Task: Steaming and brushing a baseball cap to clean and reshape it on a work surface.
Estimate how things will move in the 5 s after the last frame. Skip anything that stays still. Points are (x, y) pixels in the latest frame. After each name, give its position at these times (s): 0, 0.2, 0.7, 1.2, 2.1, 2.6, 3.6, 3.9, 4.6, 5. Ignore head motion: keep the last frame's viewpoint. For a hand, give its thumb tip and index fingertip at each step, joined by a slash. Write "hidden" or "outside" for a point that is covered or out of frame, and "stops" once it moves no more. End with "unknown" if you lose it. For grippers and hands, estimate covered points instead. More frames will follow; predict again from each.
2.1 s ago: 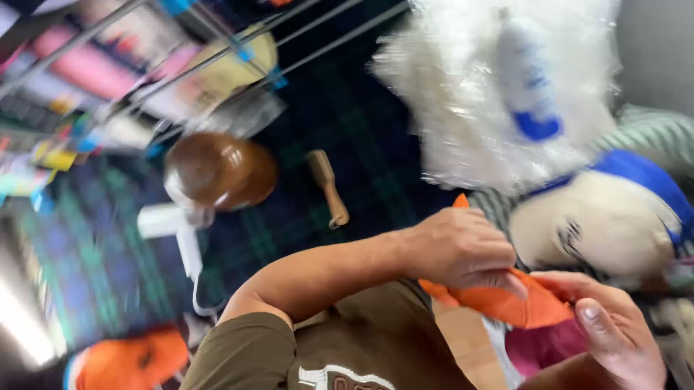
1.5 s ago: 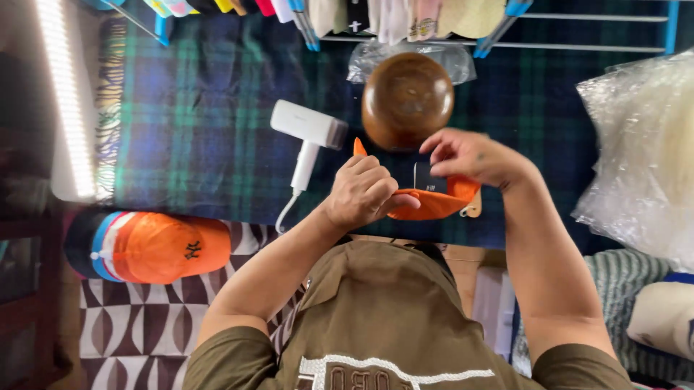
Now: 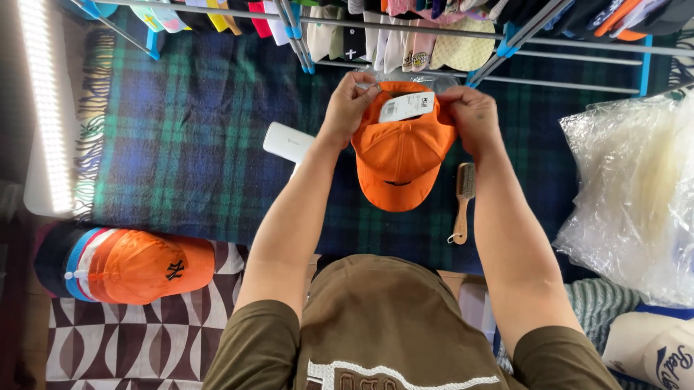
orange baseball cap with tag: (401, 149) (398, 143) (399, 150) (396, 175) (394, 178) (394, 178) (390, 178) (391, 174) stops
left hand: (376, 89)/(375, 85) (382, 94)/(378, 84) (367, 96)/(371, 91) (351, 131)/(355, 121) (357, 198)/(356, 189) (356, 199)/(357, 196) (389, 121)/(398, 117) (383, 114)/(385, 109) (379, 110)/(390, 117) (361, 113)/(374, 107)
right hand: (453, 112)/(436, 98) (434, 110)/(428, 103) (443, 106)/(429, 111) (441, 133)/(429, 125) (430, 207)/(431, 194) (419, 207)/(422, 203) (415, 124)/(405, 116) (445, 144)/(441, 136) (436, 135)/(425, 130) (447, 130)/(432, 127)

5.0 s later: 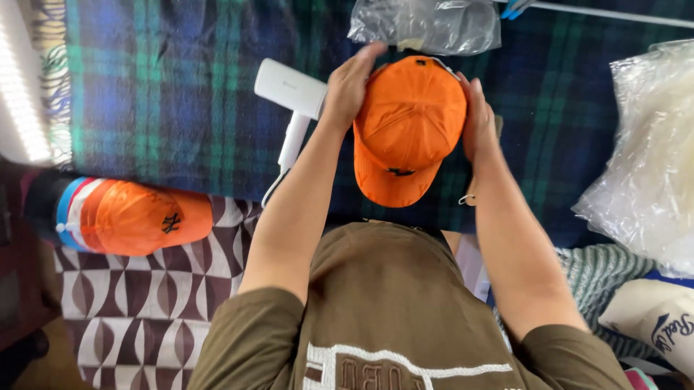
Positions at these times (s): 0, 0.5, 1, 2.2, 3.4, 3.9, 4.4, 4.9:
orange baseball cap with tag: (407, 129) (405, 133) (406, 135) (408, 122) (408, 122) (396, 111) (402, 132) (403, 135)
wooden brush: (496, 135) (496, 135) (496, 135) (430, 39) (432, 28) (388, 67) (414, 71) (405, 76)
left hand: (369, 54)/(385, 46) (356, 151)/(362, 155) (371, 130)/(356, 100) (403, 156)/(357, 109) (403, 162)/(359, 111) (391, 126)/(373, 83) (403, 94)/(412, 59) (401, 93)/(400, 63)
right hand: (475, 80)/(456, 72) (436, 160)/(440, 145) (459, 126)/(465, 99) (456, 56)/(458, 42) (457, 46)/(452, 28) (410, 110)/(418, 105) (451, 114)/(454, 97) (450, 111)/(458, 89)

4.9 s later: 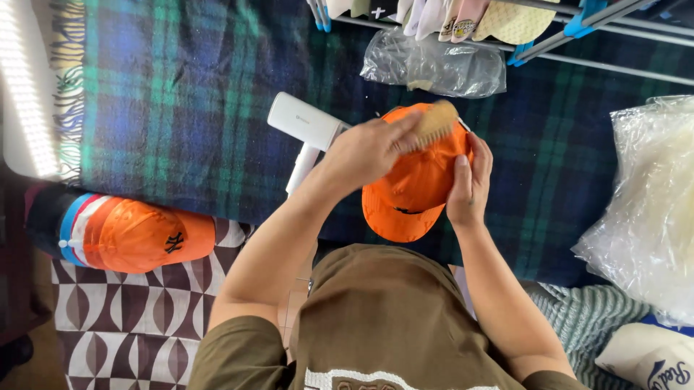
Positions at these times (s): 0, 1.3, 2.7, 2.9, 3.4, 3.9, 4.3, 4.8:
orange baseball cap with tag: (414, 177) (415, 179) (414, 168) (414, 168) (413, 171) (455, 168) (455, 168) (469, 154)
wooden brush: (423, 130) (424, 142) (385, 91) (389, 104) (345, 171) (522, 173) (502, 181) (473, 148)
left hand: (417, 142)/(416, 111) (413, 153)/(417, 120) (387, 98)/(380, 89) (382, 107)/(381, 99) (339, 178)/(333, 161) (512, 167)/(501, 173) (464, 128)/(476, 83) (433, 152)/(446, 146)
right hand: (462, 158)/(470, 137) (468, 159)/(475, 141) (466, 159)/(474, 142) (468, 159)/(476, 141) (463, 163)/(477, 146) (503, 201)/(521, 175) (502, 208)/(508, 186) (483, 179)/(489, 154)

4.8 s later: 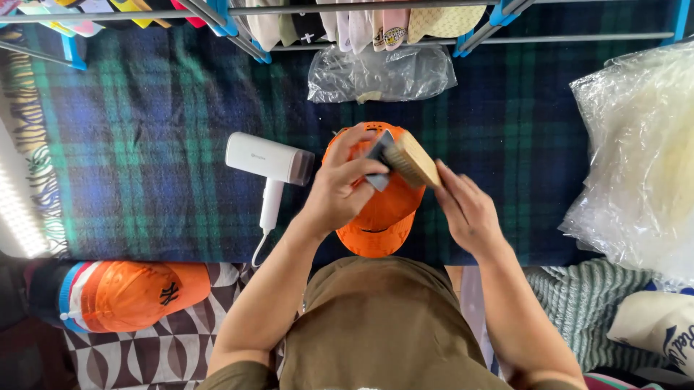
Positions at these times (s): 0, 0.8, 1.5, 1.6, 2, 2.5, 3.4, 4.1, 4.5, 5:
orange baseball cap with tag: (377, 197) (376, 197) (374, 208) (375, 204) (378, 204) (376, 203) (373, 200) (380, 193) (377, 196) (355, 191)
wooden brush: (418, 163) (444, 137) (430, 197) (437, 194) (432, 144) (443, 180) (407, 199) (412, 122) (439, 179) (415, 185)
left hand: (375, 176)/(384, 170) (354, 154)/(355, 151) (357, 130)/(362, 123) (357, 129)/(361, 122) (358, 129)/(362, 123) (359, 129)/(363, 123) (350, 129)/(350, 114) (347, 142)/(337, 121) (344, 134)/(345, 115) (415, 227)/(402, 191)
right hand: (437, 189)/(437, 163) (455, 161)/(460, 144) (431, 224)/(435, 203) (435, 218)/(438, 205) (439, 163)/(437, 152) (448, 200)/(448, 189) (426, 223)/(429, 200) (428, 153)/(426, 141) (444, 199)/(438, 189) (406, 212)/(412, 213)

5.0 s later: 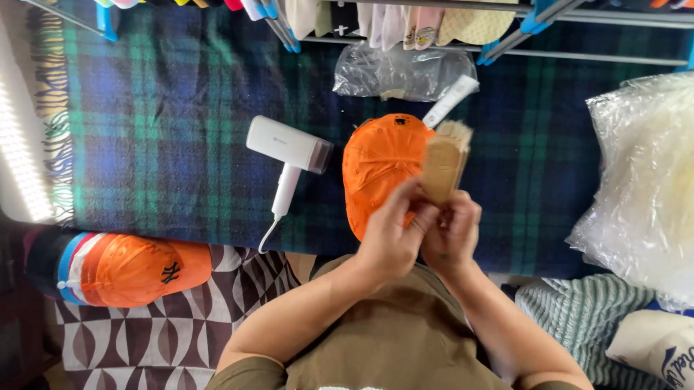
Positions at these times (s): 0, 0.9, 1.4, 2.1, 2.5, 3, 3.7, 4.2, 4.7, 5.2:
orange baseball cap with tag: (384, 171) (393, 186) stops
wooden brush: (442, 171) (401, 115) (362, 104) (330, 183) (328, 194) (346, 119) (415, 133) (378, 129) (340, 164) (387, 156)
left hand: (441, 209)/(431, 174) (387, 128)/(383, 126) (352, 120)/(349, 115) (328, 198)/(325, 181) (322, 207)/(315, 192) (343, 137)/(332, 111) (392, 145)/(408, 119) (357, 142)/(359, 125) (324, 183)/(322, 162) (370, 173)/(368, 145)
right hand: (428, 200)/(435, 200) (435, 169)/(444, 157) (435, 171)/(447, 149) (436, 170)/(448, 148) (436, 171)/(449, 149) (437, 173)/(449, 147) (436, 173)/(448, 146) stops

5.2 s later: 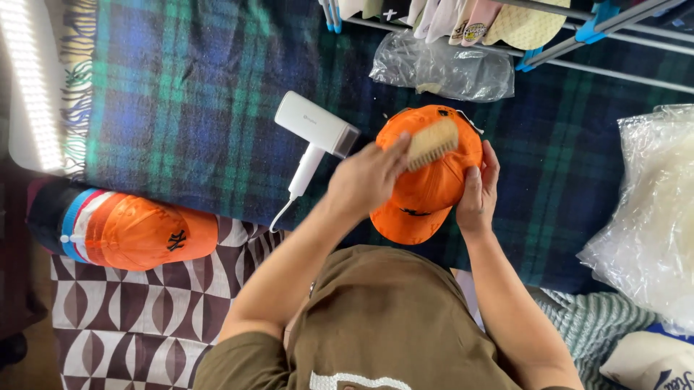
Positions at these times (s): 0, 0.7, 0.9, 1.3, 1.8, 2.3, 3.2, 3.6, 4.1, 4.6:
wooden brush: (425, 146) (392, 73) (398, 142) (435, 205) (398, 218) (376, 226) (420, 237) (437, 212) (460, 191) (459, 208)
left hand: (405, 161)/(408, 132) (372, 102)/(369, 90) (391, 173)/(382, 148) (388, 233)/(384, 210) (370, 209)/(374, 200) (336, 195)/(366, 203) (365, 200)/(371, 201) stops
right hand: (474, 165)/(486, 139) (480, 175)/(476, 161) (452, 224)/(462, 201) (440, 242)/(454, 217) (410, 247)/(413, 224) (398, 249)/(390, 234) (428, 250)/(441, 250) (433, 220)/(443, 219) (460, 217)/(470, 210) (472, 229)/(467, 223)

